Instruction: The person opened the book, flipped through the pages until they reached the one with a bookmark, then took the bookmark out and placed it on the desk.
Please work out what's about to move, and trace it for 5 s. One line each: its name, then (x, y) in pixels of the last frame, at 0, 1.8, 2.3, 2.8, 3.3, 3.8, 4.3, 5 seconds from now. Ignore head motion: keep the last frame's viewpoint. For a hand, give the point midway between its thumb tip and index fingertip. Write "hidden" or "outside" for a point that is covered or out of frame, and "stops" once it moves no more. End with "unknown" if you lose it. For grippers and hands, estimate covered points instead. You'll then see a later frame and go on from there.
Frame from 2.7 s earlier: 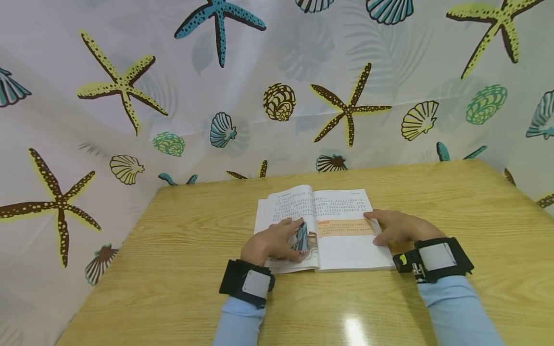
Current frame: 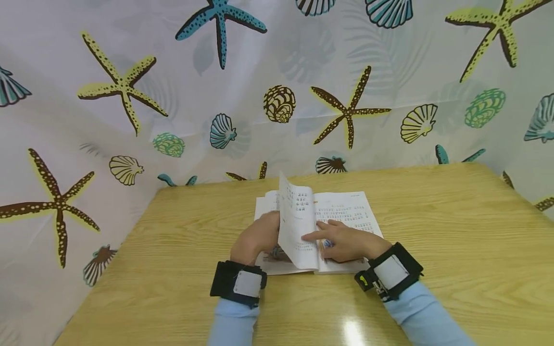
right hand: (312, 242) (364, 230) (371, 228) (368, 219) (358, 200) (311, 240) stops

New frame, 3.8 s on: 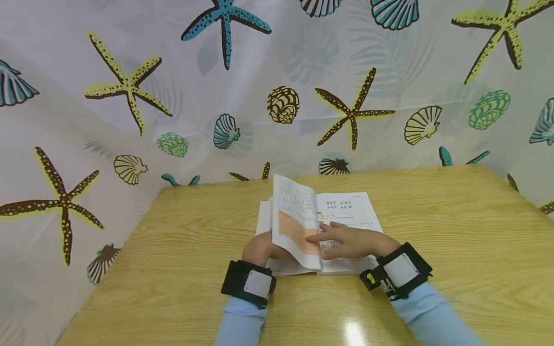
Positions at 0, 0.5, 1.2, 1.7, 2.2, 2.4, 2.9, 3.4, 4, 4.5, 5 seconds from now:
right hand: (314, 241) (313, 242) (315, 242) (342, 237) (366, 233) (367, 233) (374, 230) (372, 225) (362, 203) (323, 229) (315, 237)

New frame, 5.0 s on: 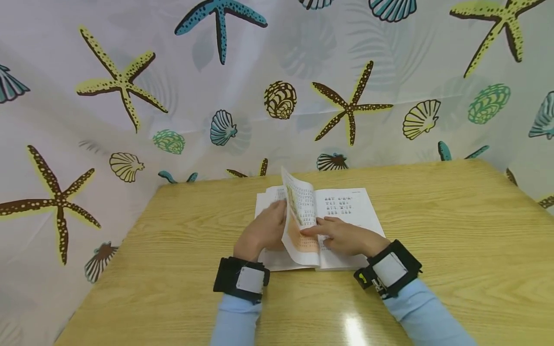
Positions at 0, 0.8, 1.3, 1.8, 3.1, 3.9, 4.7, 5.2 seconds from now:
right hand: (313, 234) (314, 235) (320, 233) (371, 224) (370, 214) (357, 213) (314, 239) (312, 240)

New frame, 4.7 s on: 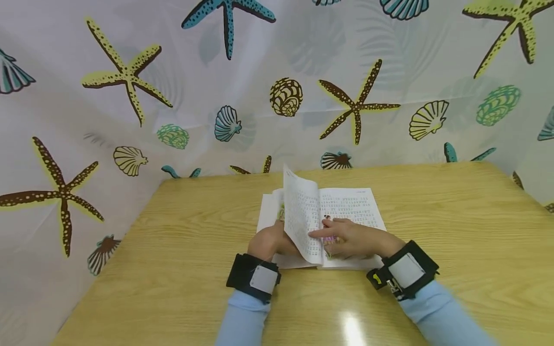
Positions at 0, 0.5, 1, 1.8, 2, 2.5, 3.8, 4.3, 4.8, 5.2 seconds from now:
right hand: (317, 238) (316, 239) (316, 241) (364, 227) (367, 227) (376, 228) (363, 198) (319, 239) stops

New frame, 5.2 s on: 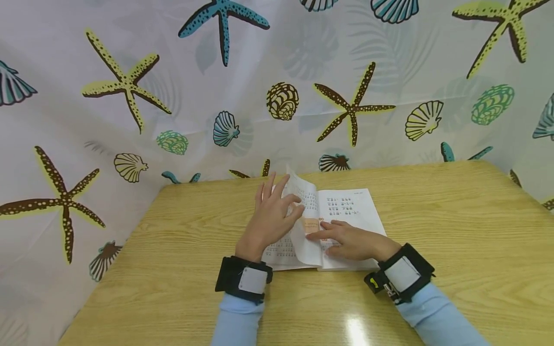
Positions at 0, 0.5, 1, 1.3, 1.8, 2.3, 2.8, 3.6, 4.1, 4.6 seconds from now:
left hand: (302, 203) (297, 240) (307, 235) (308, 236) unknown

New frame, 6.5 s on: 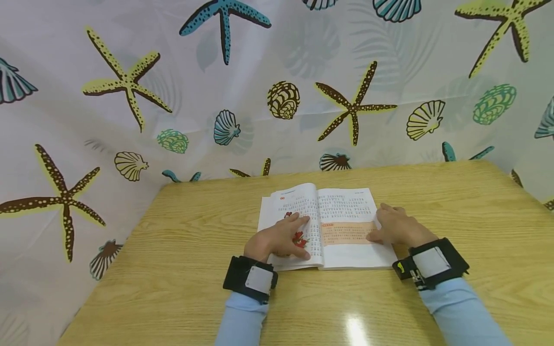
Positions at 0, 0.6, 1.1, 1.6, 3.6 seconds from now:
right hand: (372, 231) (374, 228) (374, 211) (368, 210) (316, 242)

